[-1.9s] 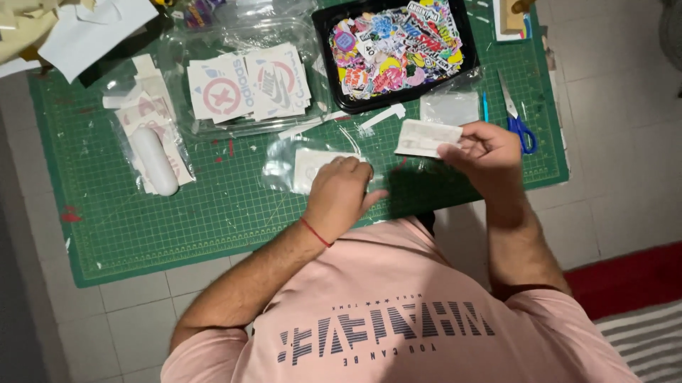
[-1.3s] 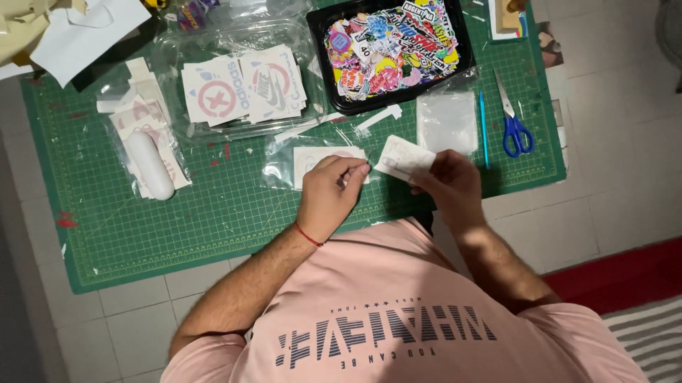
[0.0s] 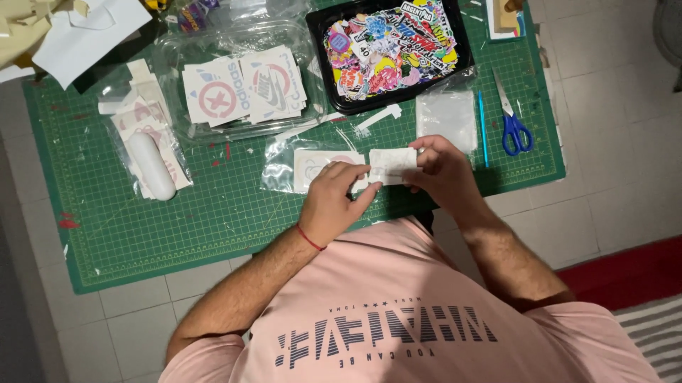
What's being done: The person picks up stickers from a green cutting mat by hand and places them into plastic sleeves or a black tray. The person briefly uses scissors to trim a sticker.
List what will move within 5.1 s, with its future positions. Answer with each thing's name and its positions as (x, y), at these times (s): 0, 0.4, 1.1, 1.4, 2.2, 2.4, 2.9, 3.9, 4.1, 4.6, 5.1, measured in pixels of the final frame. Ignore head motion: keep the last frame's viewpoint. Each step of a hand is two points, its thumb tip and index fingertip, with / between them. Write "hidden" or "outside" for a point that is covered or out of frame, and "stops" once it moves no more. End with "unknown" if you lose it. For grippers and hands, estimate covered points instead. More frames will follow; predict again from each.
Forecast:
white decal sheet with faint lettering: (393, 166) (384, 172) (387, 169) (377, 173) (352, 174) (352, 174) (353, 162) (352, 192) (347, 195) (296, 200) (294, 179)
clear plastic sleeve with decals: (315, 168) (316, 171) (317, 172) (317, 171) (320, 172) (321, 173) (326, 172) (349, 184) (347, 189) (314, 189) (310, 182)
left hand: (374, 182)/(370, 169) (360, 188)/(354, 161) (351, 195)/(336, 163) (352, 195)/(334, 161) (356, 199)/(336, 166) (356, 200)/(337, 167) (355, 200)/(336, 164) (339, 158)/(342, 152) (336, 158)/(339, 155) (333, 166)/(330, 150) (317, 196)/(302, 162)
right hand: (406, 175)/(412, 149) (397, 181)/(406, 157) (398, 178)/(408, 154) (389, 182)/(399, 157) (397, 168)/(383, 147) (378, 165)/(379, 133) (378, 150)/(374, 125) (371, 174)/(341, 20) (374, 237)/(343, 122) (360, 175)/(361, 138) (329, 206)/(316, 181)

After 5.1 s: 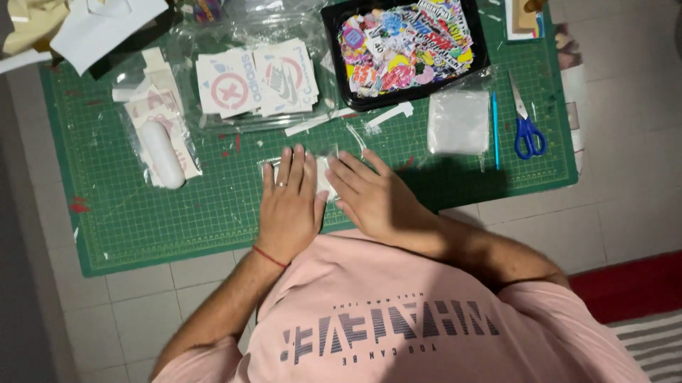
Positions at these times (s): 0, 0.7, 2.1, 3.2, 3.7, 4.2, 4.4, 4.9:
clear plastic sleeve with decals: (319, 177) (302, 168) stops
purple logo sticker: hidden hidden hidden hidden hidden hidden (350, 89) (363, 150)
left hand: (326, 191)/(312, 156) (331, 185)/(319, 151) (334, 189)/(296, 145) (333, 191)/(307, 154) (329, 194)/(309, 159) (329, 188)/(311, 154) (322, 162)/(318, 137) (354, 137)/(361, 123)
right hand: (338, 201)/(326, 175) (351, 181)/(351, 166) (339, 197)/(338, 128) unknown

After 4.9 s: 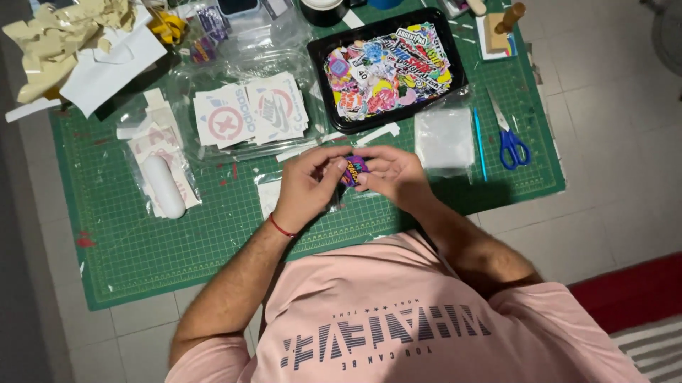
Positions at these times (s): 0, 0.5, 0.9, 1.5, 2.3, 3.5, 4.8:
left hand: (344, 160)/(350, 147) (351, 174)/(356, 159) (354, 177)/(362, 166) (359, 182)/(363, 169) (363, 185)/(364, 170) (362, 194)/(369, 176) (350, 179)/(347, 166)
right hand: (359, 177)/(356, 151) (362, 181)/(359, 167) (361, 183)/(353, 175) (359, 180)/(349, 172) (361, 176)/(350, 166) (369, 167)/(369, 158) (369, 177)/(370, 165)

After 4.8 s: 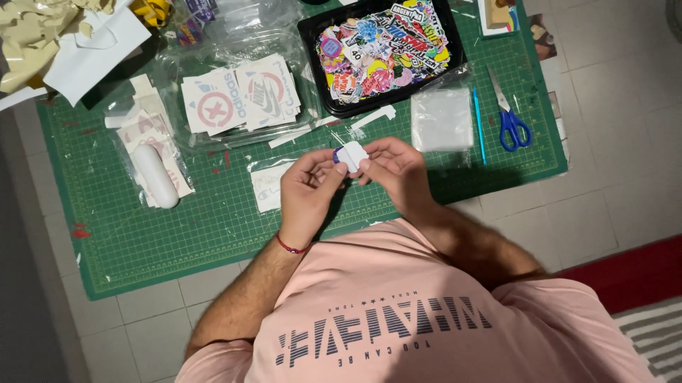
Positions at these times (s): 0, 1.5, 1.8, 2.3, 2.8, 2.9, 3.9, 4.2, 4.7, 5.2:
purple logo sticker: (350, 157) (337, 157) (339, 155) (340, 157) (341, 158) (341, 157) (351, 161) (340, 161) (334, 165) (368, 203)
blue-handled scissors: (508, 116) (387, 199) (372, 199) (370, 199) (370, 199) (371, 200) (371, 191) (403, 182) (505, 121) (501, 123)
small white backing paper scrap: hidden hidden hidden hidden hidden hidden (362, 157) (398, 165) (362, 167) (321, 170)
left hand: (342, 167)/(338, 153) (330, 164)/(325, 151) (333, 163)/(327, 149) (336, 164)/(328, 148) (337, 164)/(329, 148) (337, 164)/(330, 148) (346, 167)/(340, 151) (338, 167)/(331, 150) (330, 175)/(327, 158) (356, 232)/(369, 216)
right hand: (361, 164)/(363, 152) (388, 222)/(375, 204) (374, 223)/(370, 220) (373, 224)/(364, 198) (373, 222)/(364, 200) (373, 223)/(365, 200) (370, 214)/(360, 190) (402, 198)/(398, 174) (506, 141)/(516, 125) (398, 192)/(377, 176)

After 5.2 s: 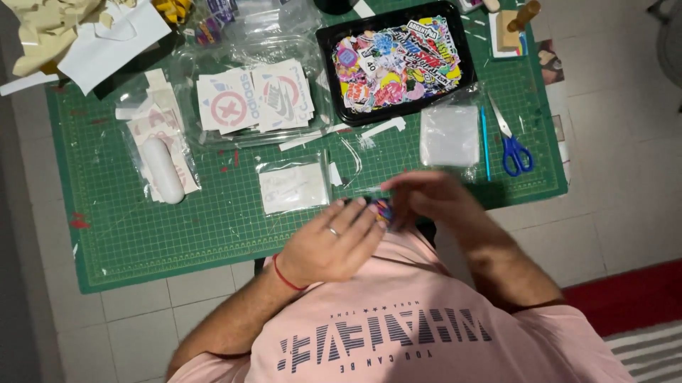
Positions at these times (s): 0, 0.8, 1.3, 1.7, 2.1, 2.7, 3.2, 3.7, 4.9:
purple logo sticker: (380, 210) (369, 206) (385, 209) (409, 191) (416, 183) (417, 171) (409, 155) (402, 155) (375, 164)
left hand: (369, 236)/(382, 222) (337, 210)/(306, 175) (376, 215)/(369, 169) (365, 182)/(368, 163) (360, 182)/(369, 169) (374, 180)/(364, 153) (375, 180)/(362, 148) stops
right hand: (409, 201)/(388, 184) (373, 205)/(369, 196) (391, 211)/(384, 203) (414, 191)/(412, 180) (424, 183)/(423, 175) (428, 169)/(428, 161) (420, 154)/(420, 147) (414, 151)/(415, 143) (388, 160)/(393, 146)

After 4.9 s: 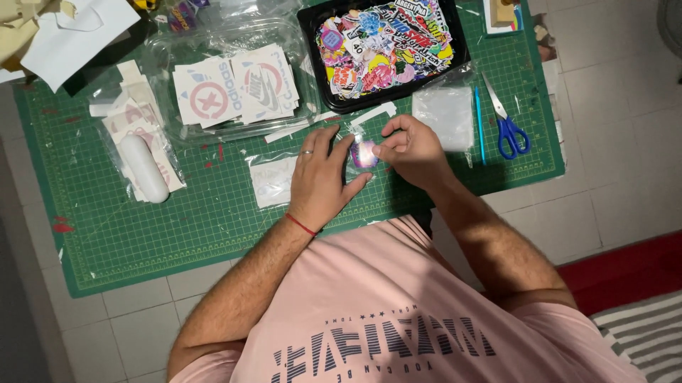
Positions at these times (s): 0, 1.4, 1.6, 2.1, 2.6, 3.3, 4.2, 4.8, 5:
white decal sheet with faint lettering: (278, 181) (278, 181) (278, 181) (278, 181) (278, 181) (278, 181) (323, 176) (344, 158) (347, 152)
clear plastic sleeve with decals: (287, 178) (287, 178) (287, 178) (287, 178) (287, 178) (287, 178) (326, 175) (344, 158) (347, 154)
purple logo sticker: (364, 154) (361, 155) (362, 154) (363, 157) (361, 157) (363, 159) (404, 118) (354, 156) (347, 170)
left hand: (367, 175)/(349, 138) (363, 173)/(349, 137) (364, 176)/(350, 138) (366, 175)/(349, 137) (368, 177)/(350, 135) (361, 178)/(355, 175) (317, 187)/(311, 174) (333, 177)/(331, 156) (334, 178)/(333, 157)
right hand: (378, 150)/(382, 135) (361, 162)/(356, 159) (367, 166)/(365, 170) (370, 152)/(369, 155) (371, 175)/(363, 162) (362, 184)/(359, 164) (393, 135)/(394, 122) (361, 162)/(353, 154) (349, 178)/(346, 167)

